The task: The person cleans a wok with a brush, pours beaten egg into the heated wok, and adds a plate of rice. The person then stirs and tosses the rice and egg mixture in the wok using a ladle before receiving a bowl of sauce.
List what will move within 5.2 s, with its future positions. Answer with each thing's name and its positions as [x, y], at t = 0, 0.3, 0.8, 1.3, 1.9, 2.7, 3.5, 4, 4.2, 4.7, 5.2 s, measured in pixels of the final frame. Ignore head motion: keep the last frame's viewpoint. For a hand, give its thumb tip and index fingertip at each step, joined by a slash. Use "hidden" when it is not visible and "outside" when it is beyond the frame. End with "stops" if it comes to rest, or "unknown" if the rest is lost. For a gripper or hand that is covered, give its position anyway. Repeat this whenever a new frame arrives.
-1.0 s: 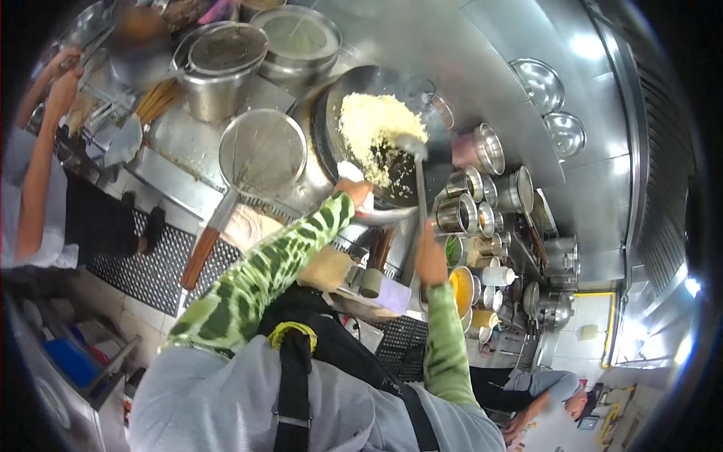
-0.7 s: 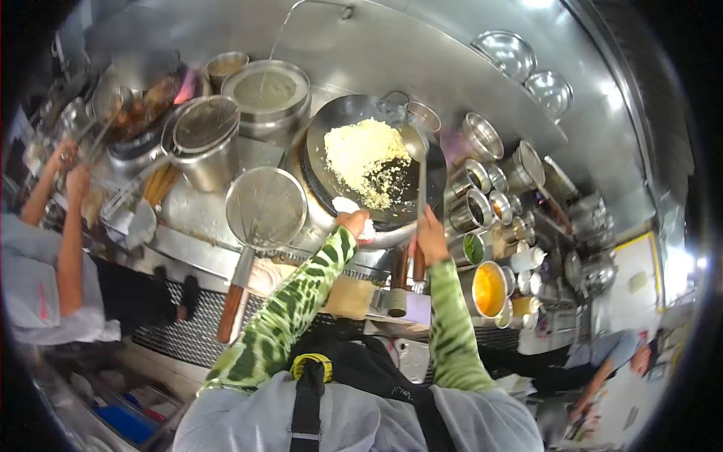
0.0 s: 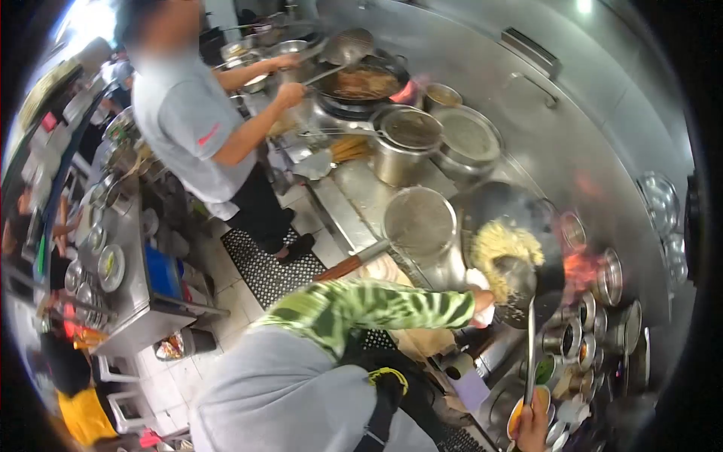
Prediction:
black wok with egg fried rice: [512, 253] [520, 255] [518, 256] [519, 239] [522, 236] [513, 237] stops
steel ladle with wooden handle: [531, 337] [526, 294] [536, 325] [616, 295] [531, 268] [511, 296] stops
white cloth: [479, 294] [465, 300] [490, 291] [484, 273] [483, 273] [341, 357] [260, 383] [233, 330] [221, 341] [232, 373] [226, 348]
steel pot of red sauce: hidden hidden hidden hidden hidden hidden [82, 297] [82, 297] [82, 297] [117, 325] [144, 327]
left hand: [493, 288]/[490, 293] [479, 307]/[478, 312] [501, 293]/[497, 297] [494, 279]/[492, 287] [492, 280]/[490, 287] [351, 352]/[360, 359] [273, 388]/[264, 391] [242, 336]/[237, 338] [231, 342]/[231, 350] [241, 372]/[240, 378] [235, 351]/[235, 357]
right hand: [528, 403]/[533, 386] [528, 351]/[539, 336] [548, 381]/[556, 362] [581, 360]/[599, 337] [518, 286]/[529, 277] [454, 382]/[459, 371] [418, 376]/[425, 372] [304, 328]/[309, 327] [197, 292]/[203, 294] [207, 289]/[208, 290] [245, 290]/[246, 291]

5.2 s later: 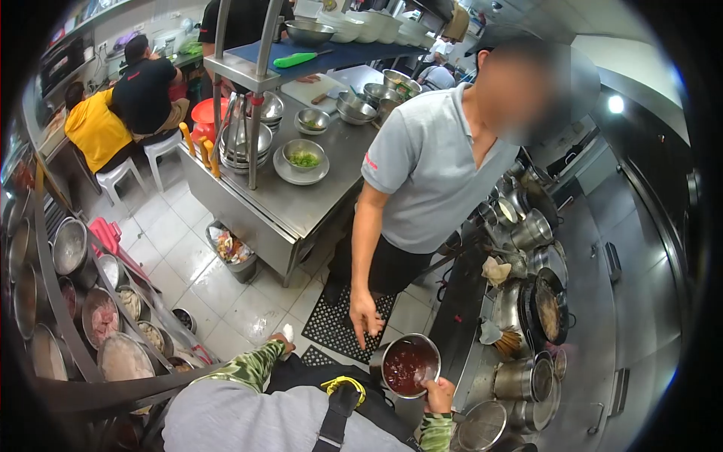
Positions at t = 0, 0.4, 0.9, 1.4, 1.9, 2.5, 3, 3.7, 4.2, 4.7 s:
white cloth: [287, 334] [279, 341] [282, 335] [279, 348] [328, 335] [288, 370] [298, 368] [352, 376] [353, 404] [348, 421]
steel pot of red sauce: [408, 366] [429, 380] [444, 391] [429, 394] [451, 423] [466, 444] outside hidden hidden hidden
left hand: [294, 348]/[281, 344] [285, 354]/[273, 349] [291, 351]/[278, 344] [285, 361]/[274, 356] [334, 347]/[326, 342] [289, 387]/[278, 367] [299, 385]/[287, 365] [344, 388]/[347, 376] [345, 415]/[344, 408] [337, 435]/[338, 423]
right hand: [425, 381]/[423, 382] [435, 396]/[433, 397] [428, 407]/[426, 406] [431, 412]/[429, 408] [426, 434]/[425, 432] [413, 448]/outside [420, 450]/outside unknown

